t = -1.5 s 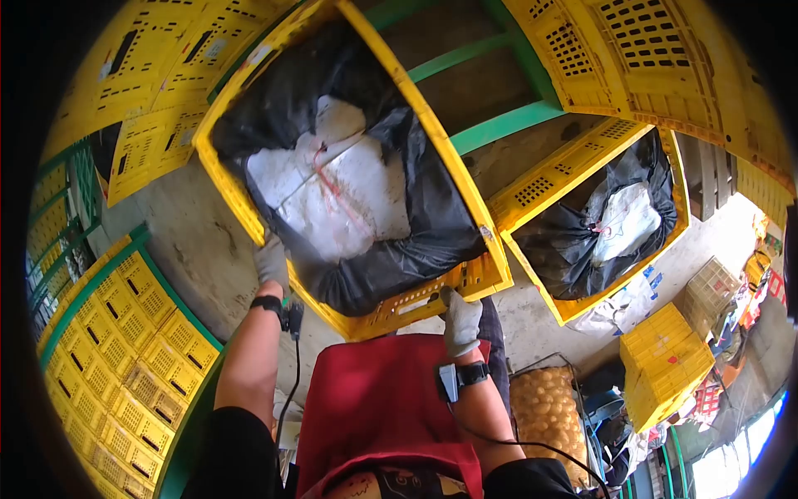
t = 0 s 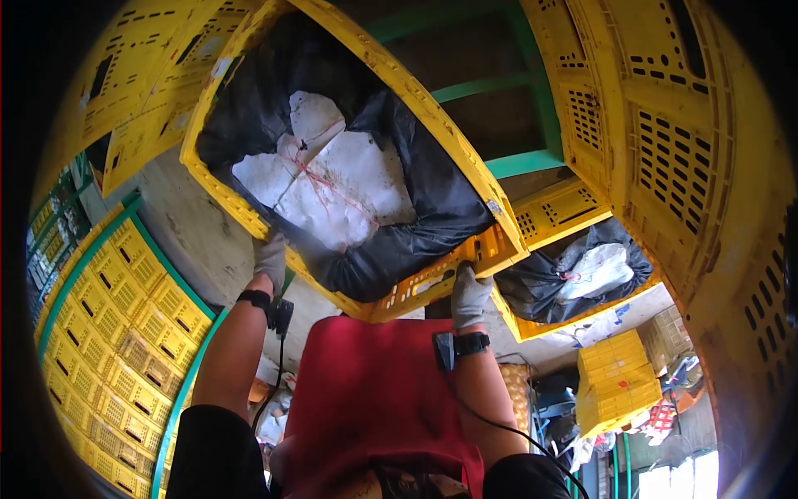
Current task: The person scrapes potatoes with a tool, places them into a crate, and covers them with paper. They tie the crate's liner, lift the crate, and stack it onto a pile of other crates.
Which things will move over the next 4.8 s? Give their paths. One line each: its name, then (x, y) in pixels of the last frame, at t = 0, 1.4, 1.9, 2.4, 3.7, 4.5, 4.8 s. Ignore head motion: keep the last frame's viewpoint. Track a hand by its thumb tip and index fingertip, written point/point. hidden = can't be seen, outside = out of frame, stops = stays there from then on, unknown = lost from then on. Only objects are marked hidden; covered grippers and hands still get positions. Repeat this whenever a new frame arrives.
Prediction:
yellow crate with black liner and white paper: (349, 168) (247, 155) (333, 38) (386, 41) (380, 74) (346, 130) (346, 130)
left hand: (279, 236)/(278, 229) (280, 226)/(275, 222) (310, 143)/(308, 140) (314, 129)/(305, 126) (301, 130)/(295, 124) unknown
right hand: (464, 264)/(466, 255) (377, 74)/(402, 60) (554, 162)/(601, 152) (501, 261)/(512, 249) (521, 218)/(518, 221) (604, 444)/(598, 442) outside

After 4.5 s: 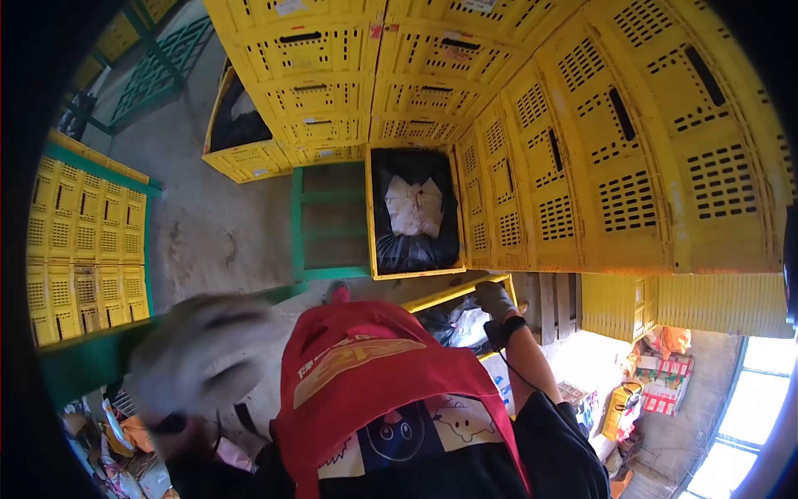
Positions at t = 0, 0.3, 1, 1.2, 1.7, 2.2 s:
left hand: (256, 364)/(275, 325) (229, 488)/(226, 474) (282, 458)/(290, 444) outside/(286, 493) outside outside
right hand: (481, 297)/(477, 292) (508, 283)/(505, 283) (279, 439)/(280, 421) (270, 469)/(282, 456) outside outside

